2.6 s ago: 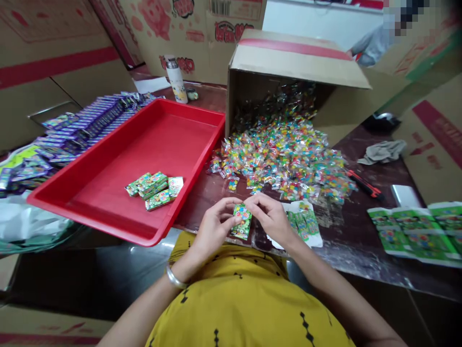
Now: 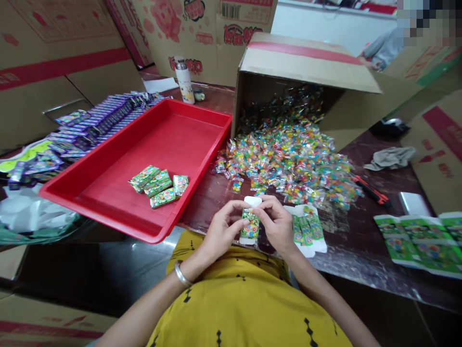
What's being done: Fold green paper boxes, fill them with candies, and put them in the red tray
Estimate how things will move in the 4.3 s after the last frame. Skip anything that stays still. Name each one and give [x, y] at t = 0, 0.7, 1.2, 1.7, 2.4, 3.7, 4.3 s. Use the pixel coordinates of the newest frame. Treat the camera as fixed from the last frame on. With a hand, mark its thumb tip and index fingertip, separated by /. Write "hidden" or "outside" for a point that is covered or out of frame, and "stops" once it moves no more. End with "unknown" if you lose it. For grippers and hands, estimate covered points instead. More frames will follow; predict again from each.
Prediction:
green paper candy box: [250, 223] [246, 227] [232, 220] [232, 207] [245, 212] [244, 226] [241, 216]
left hand: [250, 221]/[248, 209] [245, 223]/[245, 204] [224, 214]/[214, 208] [228, 218]/[226, 209] [241, 214]/[236, 195] [244, 223]/[241, 212] [246, 220]/[246, 210]
right hand: [257, 209]/[259, 210] [251, 211]/[251, 215] [235, 193]/[235, 186] [251, 187]/[249, 191] [248, 205]/[250, 187] [249, 217]/[248, 212] [298, 190]/[299, 189]

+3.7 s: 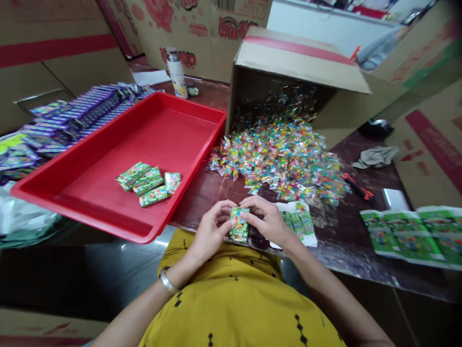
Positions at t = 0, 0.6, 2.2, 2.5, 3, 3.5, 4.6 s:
green paper candy box: [239, 224] [236, 214] [168, 180] stops
green paper candy box: hidden [279, 224] [255, 221] [247, 198] [229, 185] [244, 191] [240, 208]
right hand: [244, 214]/[243, 209] [291, 187]/[292, 186] [267, 196]/[268, 197] [262, 190]/[260, 173] [239, 187]/[242, 176] [250, 185]/[255, 171] [245, 191]/[248, 192]

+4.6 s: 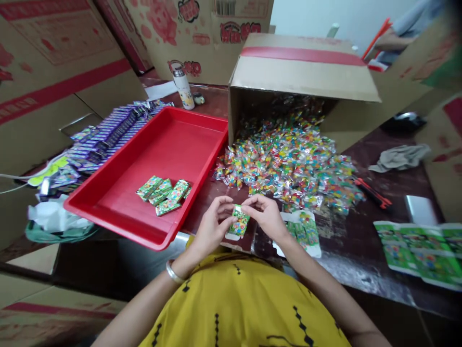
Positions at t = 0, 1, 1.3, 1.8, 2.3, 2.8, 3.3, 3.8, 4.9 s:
green paper candy box: [239, 222] [242, 221] [230, 206] [242, 204] [243, 203] [244, 210] [244, 211] [176, 171] [167, 155]
green paper candy box: hidden hidden hidden hidden hidden hidden hidden [285, 232] [247, 225]
small clear candy packet: hidden [258, 182] [258, 172] [241, 188] hidden hidden hidden hidden hidden
left hand: [238, 218]/[233, 203] [231, 215]/[227, 208] [229, 213]/[228, 207] [241, 213]/[240, 204] [240, 208]/[236, 192] [242, 212]/[236, 193] [240, 214]/[240, 195] [194, 184]/[173, 156] [243, 234]/[249, 227]
right hand: [243, 208]/[247, 208] [259, 184]/[254, 183] [262, 174]/[259, 175] [243, 187]/[240, 187] [244, 196]/[244, 194] [243, 196]/[247, 197] [247, 193]/[246, 202] [284, 214]/[285, 206] [262, 219]/[267, 205]

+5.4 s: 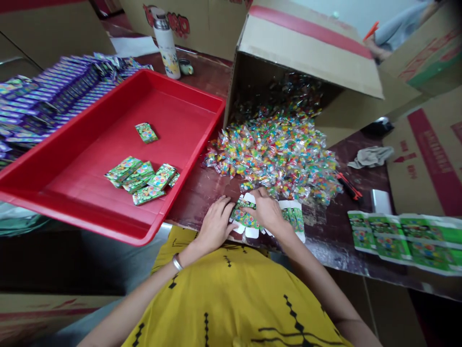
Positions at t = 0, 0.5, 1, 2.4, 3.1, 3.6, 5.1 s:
green paper candy box: [237, 214] [238, 213] [240, 218] [237, 206] [238, 209] [235, 216] [245, 202]
left hand: [236, 224]/[235, 204] [238, 212]/[236, 212] [243, 226]/[250, 211] [238, 209]/[237, 193] [237, 211]/[235, 190] [237, 214]/[239, 201] [244, 211]/[243, 202]
right hand: [245, 204]/[251, 195] [252, 194]/[254, 195] [243, 220]/[246, 210] [244, 198]/[245, 195] [242, 194]/[245, 195] [245, 207]/[242, 205] [260, 189]/[258, 184]

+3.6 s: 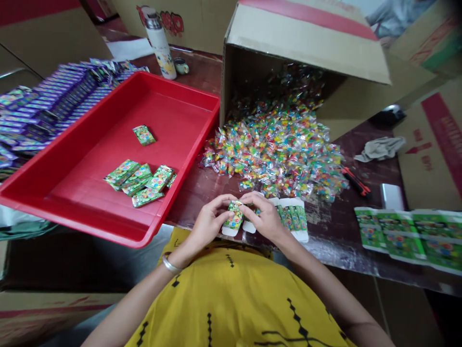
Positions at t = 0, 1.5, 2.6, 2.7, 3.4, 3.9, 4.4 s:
green paper candy box: [233, 217] [244, 202] [243, 206] [245, 210] [242, 208] [158, 152] [140, 151]
green paper candy box: [250, 221] [250, 221] [250, 221] [250, 221] [250, 221] [250, 221] [251, 210]
left hand: [234, 215]/[237, 201] [242, 212]/[241, 202] [245, 213]/[242, 197] [246, 213]/[242, 200] [241, 212]/[240, 190] [188, 170]/[163, 136] [245, 216]/[241, 202]
right hand: [242, 207]/[240, 205] [257, 189]/[255, 184] [251, 202]/[249, 194] [251, 201]/[248, 200] [244, 194]/[249, 197] [261, 204]/[265, 201] [258, 193]/[262, 195]

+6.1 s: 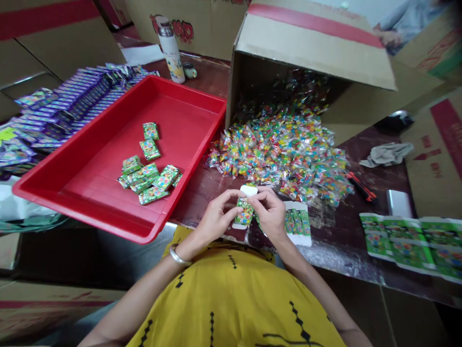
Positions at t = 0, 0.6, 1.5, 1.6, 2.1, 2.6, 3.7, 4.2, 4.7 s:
green paper candy box: [244, 209] [244, 212] [218, 194] [220, 194] [233, 200] [240, 206] [226, 195] [165, 143] [165, 143]
green paper candy box: [266, 220] [266, 220] [266, 220] [266, 220] [266, 220] [266, 220] [266, 220] [263, 219] [243, 208]
small clear candy packet: hidden hidden [250, 178] [252, 177] [239, 183] hidden hidden hidden hidden
left hand: [244, 209]/[245, 198] [242, 211]/[243, 192] [219, 203]/[215, 191] [220, 204]/[218, 197] [234, 210]/[234, 197] [242, 210]/[240, 196] [221, 192]/[221, 178] [238, 200]/[235, 191] [238, 210]/[248, 200]
right hand: [251, 198]/[252, 202] [248, 195]/[253, 198] [249, 186]/[248, 186] [255, 180]/[254, 181] [244, 189]/[241, 193] [244, 198]/[242, 198] [255, 193]/[251, 186] [257, 208]/[265, 206] [255, 198]/[257, 194]

